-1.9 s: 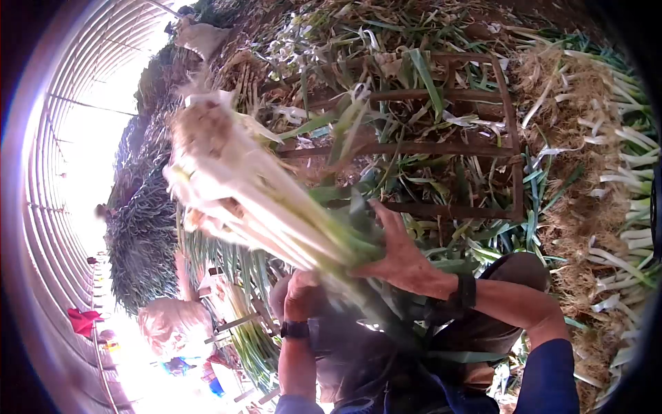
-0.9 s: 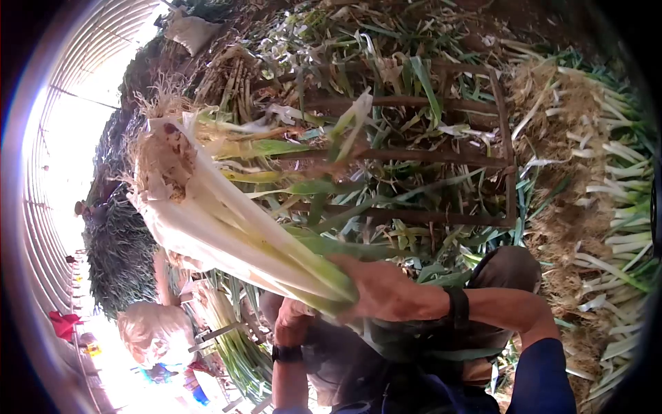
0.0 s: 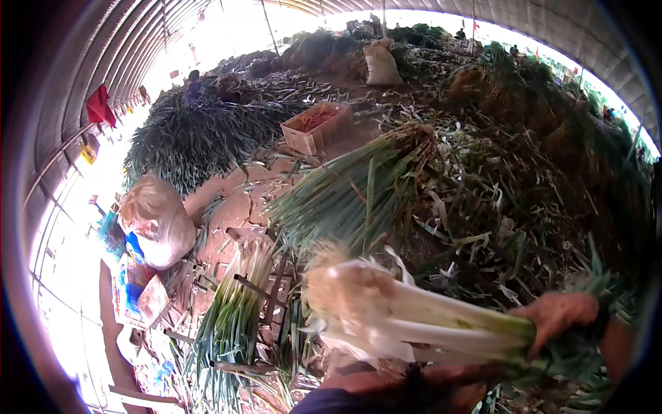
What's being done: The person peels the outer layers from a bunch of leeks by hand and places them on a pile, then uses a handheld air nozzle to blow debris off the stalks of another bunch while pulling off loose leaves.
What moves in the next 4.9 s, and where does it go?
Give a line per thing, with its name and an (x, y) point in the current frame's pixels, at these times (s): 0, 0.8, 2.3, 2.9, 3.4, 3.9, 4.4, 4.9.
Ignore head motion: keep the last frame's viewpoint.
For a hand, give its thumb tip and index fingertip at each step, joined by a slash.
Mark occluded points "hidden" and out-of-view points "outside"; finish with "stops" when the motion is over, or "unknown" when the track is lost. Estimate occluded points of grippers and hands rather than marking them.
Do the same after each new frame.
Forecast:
bunch of white-stalked leeks: (455, 326) (499, 369) (441, 393) (472, 404) (433, 401) outside (432, 410) outside
peeled leek skins: hidden hidden hidden hidden (432, 169) (482, 342) (470, 226) hidden
left hand: (487, 338)/(490, 318) outside (450, 359)/(464, 356) (407, 405)/(431, 402) (415, 171)/(417, 174) (451, 336)/(462, 329) (455, 247)/(456, 235) (457, 371)/(473, 354)
right hand: (524, 366)/(496, 324) outside/(479, 406) outside/(440, 407) outside outside outside outside outside

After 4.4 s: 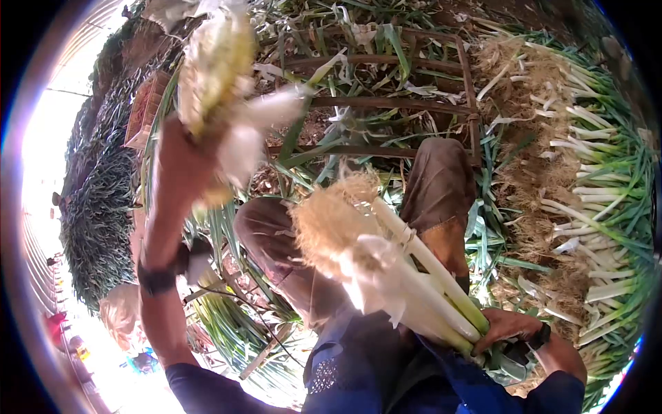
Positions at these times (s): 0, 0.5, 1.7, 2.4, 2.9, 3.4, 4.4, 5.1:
bunch of white-stalked leeks: (414, 290) (437, 285) (482, 266) (440, 279) (416, 286) (415, 286) (464, 257) (425, 274)
left hand: (223, 130)/(217, 114) (383, 258)/(384, 225) (465, 251)/(445, 180) (243, 131)/(247, 125) (354, 280)/(358, 263) (261, 192)/(261, 192) (395, 212)/(404, 183) (222, 161)/(229, 150)
right hand: (473, 355)/(459, 331) (472, 350)/(460, 322) (488, 340)/(471, 312) (475, 350)/(462, 322) (463, 355)/(458, 320) (472, 349)/(461, 320) (487, 333)/(467, 309) (471, 343)/(460, 315)

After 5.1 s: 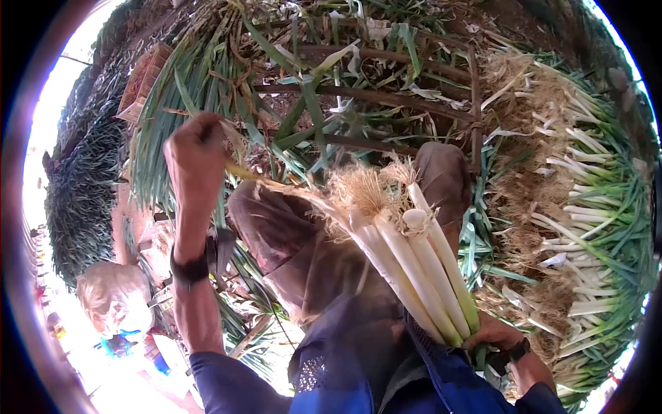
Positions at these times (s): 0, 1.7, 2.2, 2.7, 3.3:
bunch of white-stalked leeks: (419, 274) (411, 277) (422, 271) (376, 270) (371, 238)
left hand: (226, 132)/(234, 122) (260, 160)/(267, 160) (315, 148)/(323, 125) (412, 307)/(447, 291) (317, 239)/(349, 213)
right hand: (461, 346)/(450, 319) (458, 345)/(449, 317) (465, 340)/(450, 316) (463, 330)/(443, 317) (479, 236)/(435, 202)

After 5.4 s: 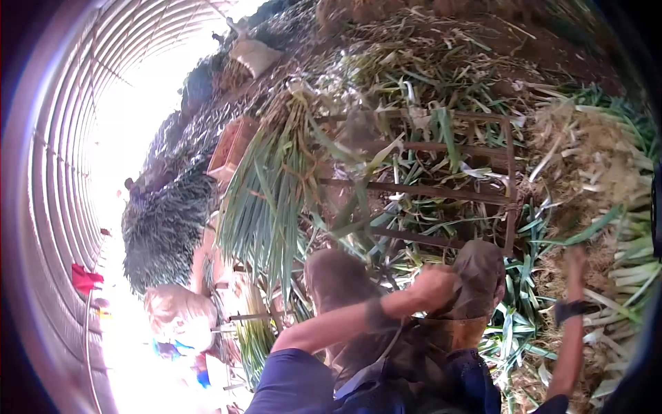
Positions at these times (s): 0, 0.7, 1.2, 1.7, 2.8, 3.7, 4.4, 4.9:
bunch of unpeeled green leeks: (271, 186) (271, 186) (271, 186) (270, 192) (349, 206) (355, 220) (355, 240) (355, 240)
air nozzle with orange hose: hidden hidden hidden hidden hidden hidden (380, 394) outside
left hand: (449, 290)/(451, 283) (263, 269)/(254, 261) (214, 218)/(204, 222) (239, 213)/(242, 211) (353, 267)/(358, 258) (346, 265)/(346, 259) (377, 361)/(375, 369) (394, 394)/(411, 391)
right hand: (569, 247)/(572, 241) (356, 284)/(360, 273) (297, 242)/(300, 235) (281, 238)/(286, 233) (396, 288)/(392, 286) (394, 304)/(384, 293) (359, 398)/(380, 387) outside/(355, 409)

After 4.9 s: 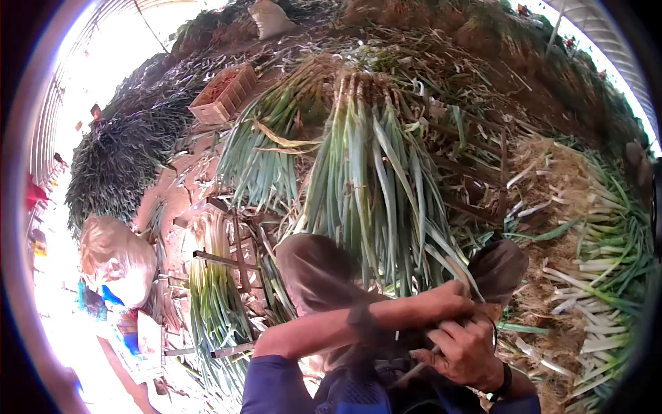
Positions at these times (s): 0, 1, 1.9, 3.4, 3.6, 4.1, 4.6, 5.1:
bunch of unpeeled green leeks: (370, 181) (370, 181) (370, 181) (383, 159) (408, 153) (409, 177) (397, 175) (397, 175)
air nozzle with orange hose: (460, 336) (525, 301) (544, 327) (402, 162) (434, 162) (353, 171) (353, 155) (349, 153)
left hand: (461, 311)/(469, 310) (412, 344)/(438, 313) (421, 389)/(461, 354) (417, 180)/(395, 155) (444, 179)/(421, 155) (352, 196)/(344, 174) (355, 178)/(340, 157) (352, 172)/(334, 158)
right hand: (413, 355)/(428, 333) (513, 284)/(504, 290) (557, 303)/(549, 293) (423, 193)/(426, 177) (471, 185)/(469, 168) (465, 241)/(476, 210) (486, 223)/(494, 200) (391, 146)/(395, 145)

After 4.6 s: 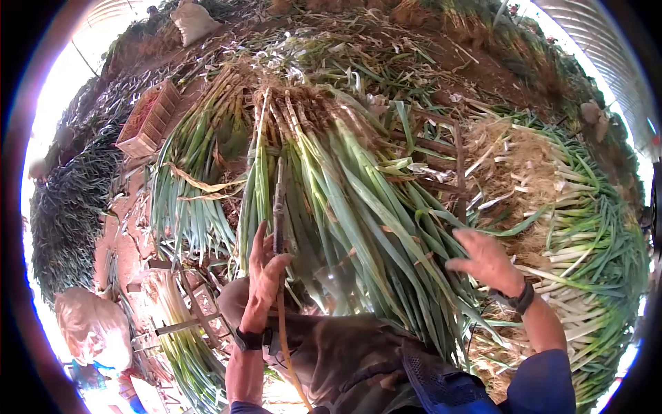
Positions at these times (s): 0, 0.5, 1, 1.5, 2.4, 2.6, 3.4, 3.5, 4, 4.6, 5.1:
air nozzle with orange hose: (278, 219) (275, 207) (284, 208) (299, 222) (351, 220) (343, 194) (330, 219) (323, 223) (328, 234) (379, 248) (365, 196)
single leek: hidden hidden (330, 149) (389, 168) (373, 224) (375, 228) (452, 169) (437, 192) (426, 173) stops
single thick leek: hidden hidden hidden hidden hidden hidden hidden hidden (349, 172) (385, 207) (392, 205)
left hand: (286, 255)/(264, 219) (283, 236)/(260, 213) (290, 237)/(268, 209) (306, 250)/(293, 224) (359, 242)/(347, 222) (350, 204)/(341, 198) (338, 248)/(328, 223) (330, 251)/(319, 227) (341, 265)/(323, 240) (388, 279)/(371, 253) (370, 212)/(366, 203)
right hand: (449, 269)/(457, 235) (324, 188)/(330, 183) (334, 168)/(341, 154) (404, 201)/(398, 178) (392, 266)/(390, 230) (393, 266)/(390, 230) (465, 186)/(460, 162) (448, 186)/(443, 168) (359, 189)/(367, 180) (413, 251)/(409, 214) (425, 247)/(422, 208)

